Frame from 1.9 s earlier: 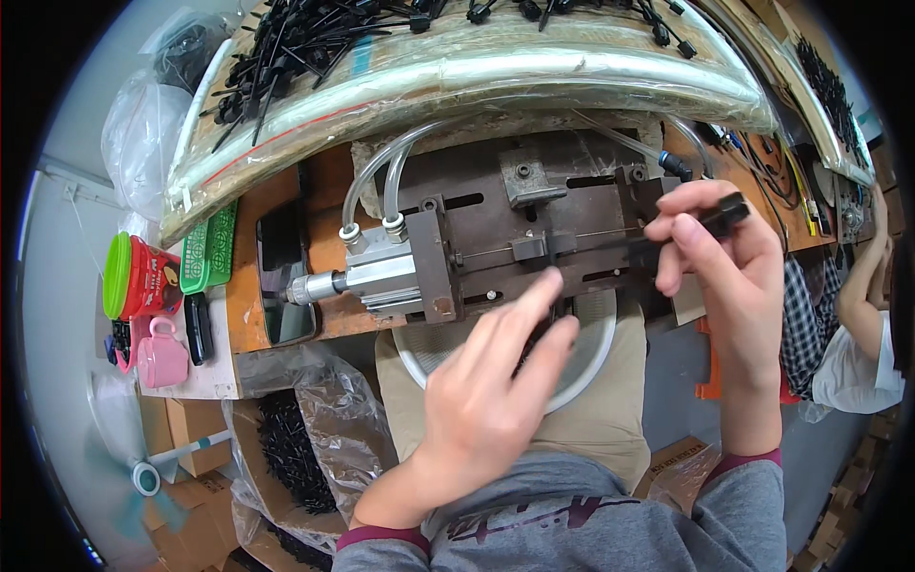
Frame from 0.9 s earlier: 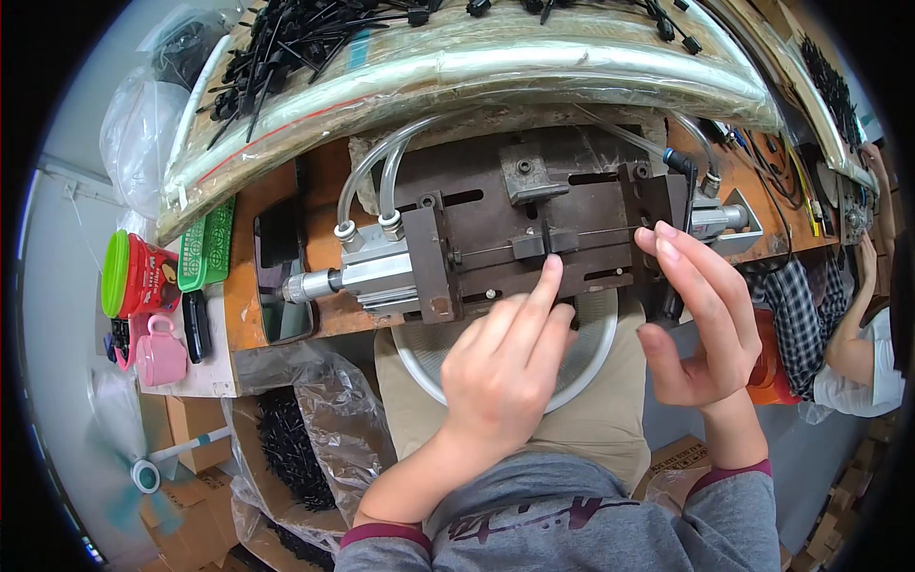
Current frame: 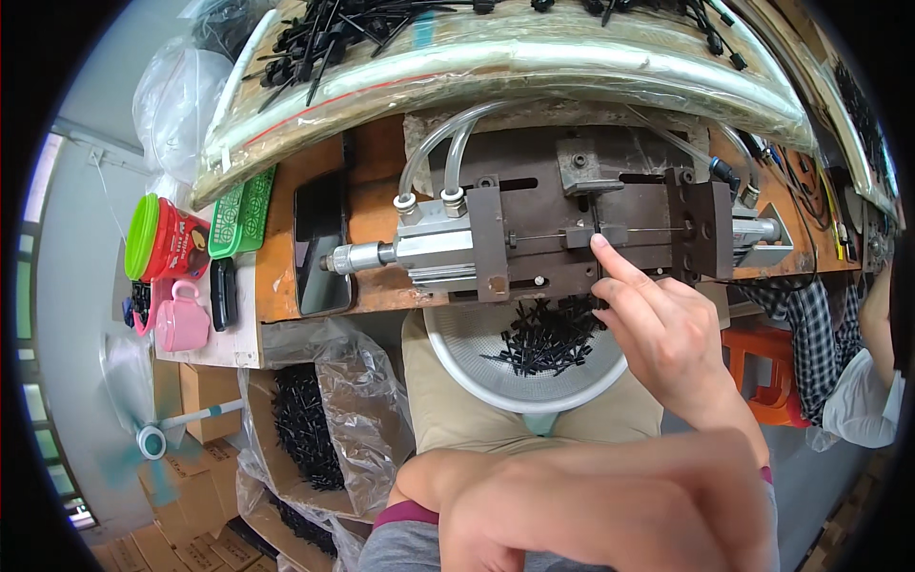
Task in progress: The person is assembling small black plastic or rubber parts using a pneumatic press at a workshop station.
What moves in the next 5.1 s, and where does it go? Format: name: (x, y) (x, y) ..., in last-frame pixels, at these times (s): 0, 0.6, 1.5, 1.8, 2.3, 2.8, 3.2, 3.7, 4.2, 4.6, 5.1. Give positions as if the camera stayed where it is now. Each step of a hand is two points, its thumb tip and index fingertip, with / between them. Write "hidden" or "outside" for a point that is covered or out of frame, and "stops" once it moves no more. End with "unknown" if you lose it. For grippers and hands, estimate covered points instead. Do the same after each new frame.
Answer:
black plastic stem with knob: hidden hidden (595, 212) (595, 240) (591, 230) (596, 246) hidden hidden hidden hidden hidden
bunch of black plastic stems: hidden hidden (503, 19) (521, 12) (493, 23) (528, 14) outside outside (699, 236) (741, 256) (682, 293)
black plastic stem with knob: hidden hidden hidden hidden (536, 84) (555, 54) (594, 242) (596, 228) hidden hidden hidden
black plastic stem with knob: hidden hidden hidden hidden hidden hidden hidden hidden (669, 318) (598, 247) (602, 251)
left hand: outside (566, 16)/outside (588, 315)/(599, 278) (600, 330)/(601, 303) (597, 316)/(596, 289) (569, 127)/(577, 83) (594, 330)/(609, 297) (593, 315)/(596, 290) (631, 372)/(662, 326) (594, 333)/(602, 303) (631, 358)/(642, 312)
right hand: (617, 314)/(610, 294) (669, 142)/(677, 104) (553, 25)/(531, 11) (563, 18)/(541, 3) (548, 31)/(501, 19) (558, 26)/outside (573, 6)/outside outside (703, 211)/(679, 219) (708, 259)/(712, 232) (659, 334)/(663, 300)

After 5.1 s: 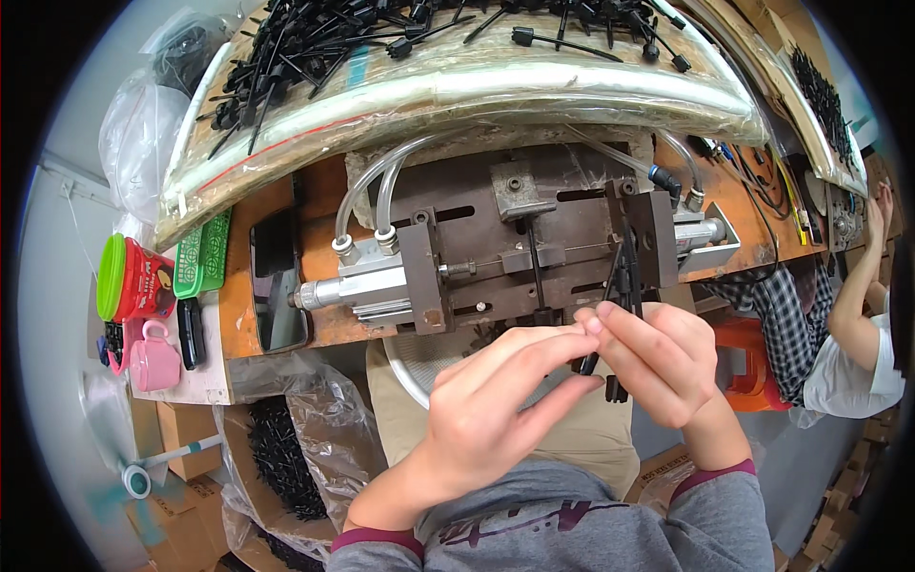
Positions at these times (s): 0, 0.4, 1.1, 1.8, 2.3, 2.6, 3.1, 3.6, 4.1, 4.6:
bunch of black plastic stems: (623, 307) (660, 300) (677, 274) (630, 295) hidden hidden hidden hidden hidden hidden
black plastic stem with knob: (600, 322) (535, 260) hidden hidden hidden hidden hidden hidden hidden hidden
black plastic stem with knob: hidden hidden hidden (612, 339) (535, 262) (536, 254) hidden hidden hidden hidden
black plastic stem with knob: hidden hidden hidden hidden (674, 254) (687, 265) (616, 301) (530, 259) hidden hidden
black plastic stem with knob: (422, 37) (422, 37) (422, 37) (422, 37) (422, 37) (422, 37) (424, 34) (459, 49) (531, 249) (530, 253)
left hand: (577, 375)/(580, 332) (549, 344)/(546, 316) (547, 370)/(554, 335) (568, 399)/(601, 366) (540, 348)/(549, 311) (540, 343)/(542, 304) (420, 48)/(411, 33) (472, 95)/(456, 64) (520, 346)/(537, 310) (539, 339)/(540, 314)
right hand: (604, 349)/(602, 317) (633, 316)/(628, 291) (650, 300)/(641, 281) (616, 294)/(626, 293) (719, 266)/(663, 201) (696, 328)/(691, 283) (596, 357)/(606, 327) (556, 328)/(551, 317) (638, 6)/outside (517, 27)/(494, 7)

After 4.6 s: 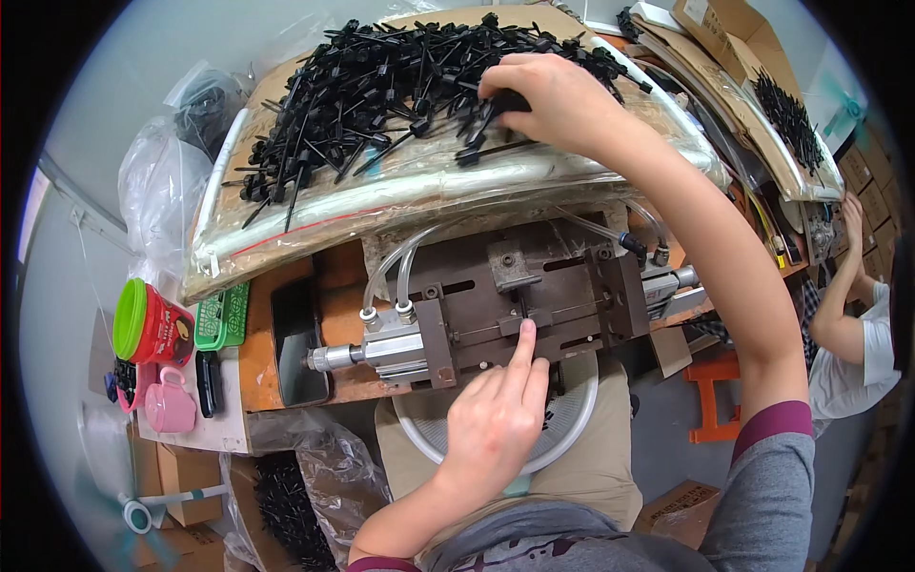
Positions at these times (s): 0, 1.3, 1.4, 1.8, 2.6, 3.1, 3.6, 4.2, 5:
bunch of black plastic stems: (497, 109) (520, 126) (513, 121) (575, 73) (621, 287) (609, 320) (664, 304) (629, 357) hidden
black plastic stem with knob: hidden hidden hidden hidden hidden (583, 363) (529, 317) (530, 336) hidden
left hand: (536, 389)/(536, 367) (535, 394)/(534, 372) (538, 386)/(535, 365) (554, 380)/(542, 341) (540, 394)/(537, 371) (567, 410)/(573, 374) (545, 388)/(540, 365) (556, 412)/(559, 377) (445, 176)/(439, 143)
right hand: (507, 113)/(486, 94) (550, 127)/(531, 110) (539, 127)/(526, 113) (545, 79)/(542, 80) (611, 296)/(605, 287) (591, 333)/(587, 331) (642, 298)/(647, 267) (618, 350)/(589, 311) (563, 395)/(560, 376)

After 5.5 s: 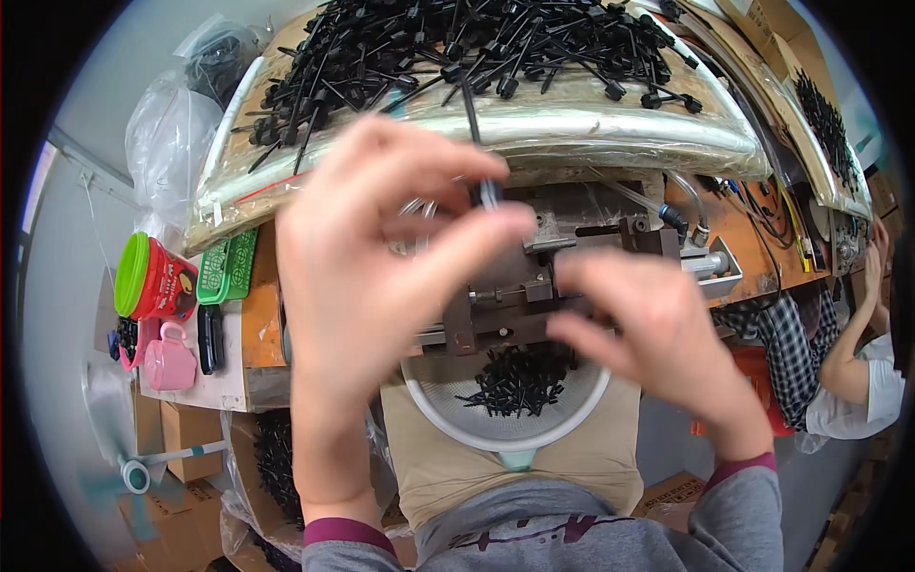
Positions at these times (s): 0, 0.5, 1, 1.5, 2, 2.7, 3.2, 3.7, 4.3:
black plastic stem with knob: (478, 146) (549, 279) hidden hidden hidden hidden hidden hidden hidden
bunch of black plastic stems: hidden (465, 68) outside (586, 314) (638, 315) (675, 354) (620, 351) (656, 358) (685, 318)
black plastic stem with knob: hidden hidden hidden hidden (577, 376) (553, 282) (554, 301) hidden hidden
black plastic stem with knob: hidden hidden hidden hidden hidden hidden (601, 378) (552, 285) hidden
left hand: (497, 222)/(490, 166) (556, 364)/(557, 338) (562, 332)/(556, 293) (564, 376)/(557, 327) (555, 396)/(569, 349) (559, 361)/(559, 338) (599, 420)/(595, 372) (565, 364)/(561, 335) (558, 368)/(559, 342)
right hand: (570, 308)/(583, 280) (505, 68)/(473, 55) (526, 11)/(524, 3) (576, 337)/(568, 295) (595, 347)/(592, 330) (645, 338)/(653, 319) (611, 358)/(610, 339) (635, 355)/(639, 324) (659, 313)/(657, 295)

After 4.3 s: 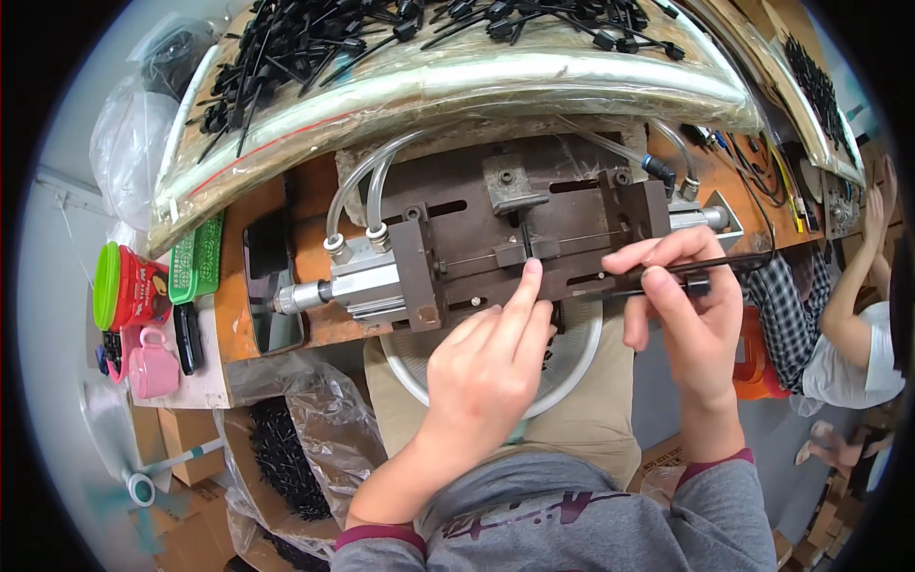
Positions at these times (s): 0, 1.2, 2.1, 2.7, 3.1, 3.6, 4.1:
black plastic stem with knob: hidden (675, 268) (536, 268) hidden hidden hidden hidden
black plastic stem with knob: hidden hidden (495, 15) (528, 257) (529, 243) hidden hidden
bunch of black plastic stems: hidden hidden hidden (512, 35) (495, 3) (552, 134) (662, 138)
black plastic stem with knob: hidden hidden hidden hidden hidden (545, 265) (529, 246)
left hand: (542, 337)/(541, 309) (540, 326)/(542, 296) (482, 25)/(473, 7) (535, 343)/(538, 315) (539, 330)/(537, 301) (526, 335)/(526, 286) (531, 330)/(534, 306)
right hand: (649, 274)/(647, 254) (690, 288)/(674, 223) (562, 297)/(571, 261) (547, 32)/(535, 17) (522, 9)/outside (572, 198)/(542, 146) (695, 104)/(668, 94)

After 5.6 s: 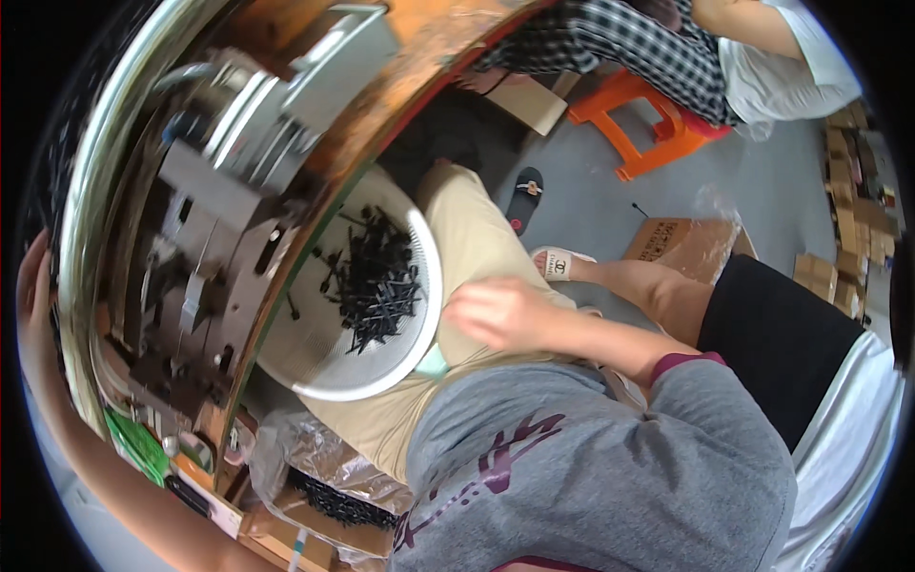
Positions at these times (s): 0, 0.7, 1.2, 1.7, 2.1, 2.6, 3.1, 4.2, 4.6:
black plastic stem with knob: hidden hidden (212, 298) (205, 276) hidden hidden hidden hidden hidden
bunch of black plastic stems: hidden hidden (65, 235) hidden (78, 304) (84, 170) (145, 358) hidden hidden
black plastic stem with knob: hidden hidden hidden hidden (143, 356) (212, 277) hidden hidden hidden
right hand: (457, 319)/(453, 313) (341, 309)/(322, 308) (70, 206)/(70, 201) unknown

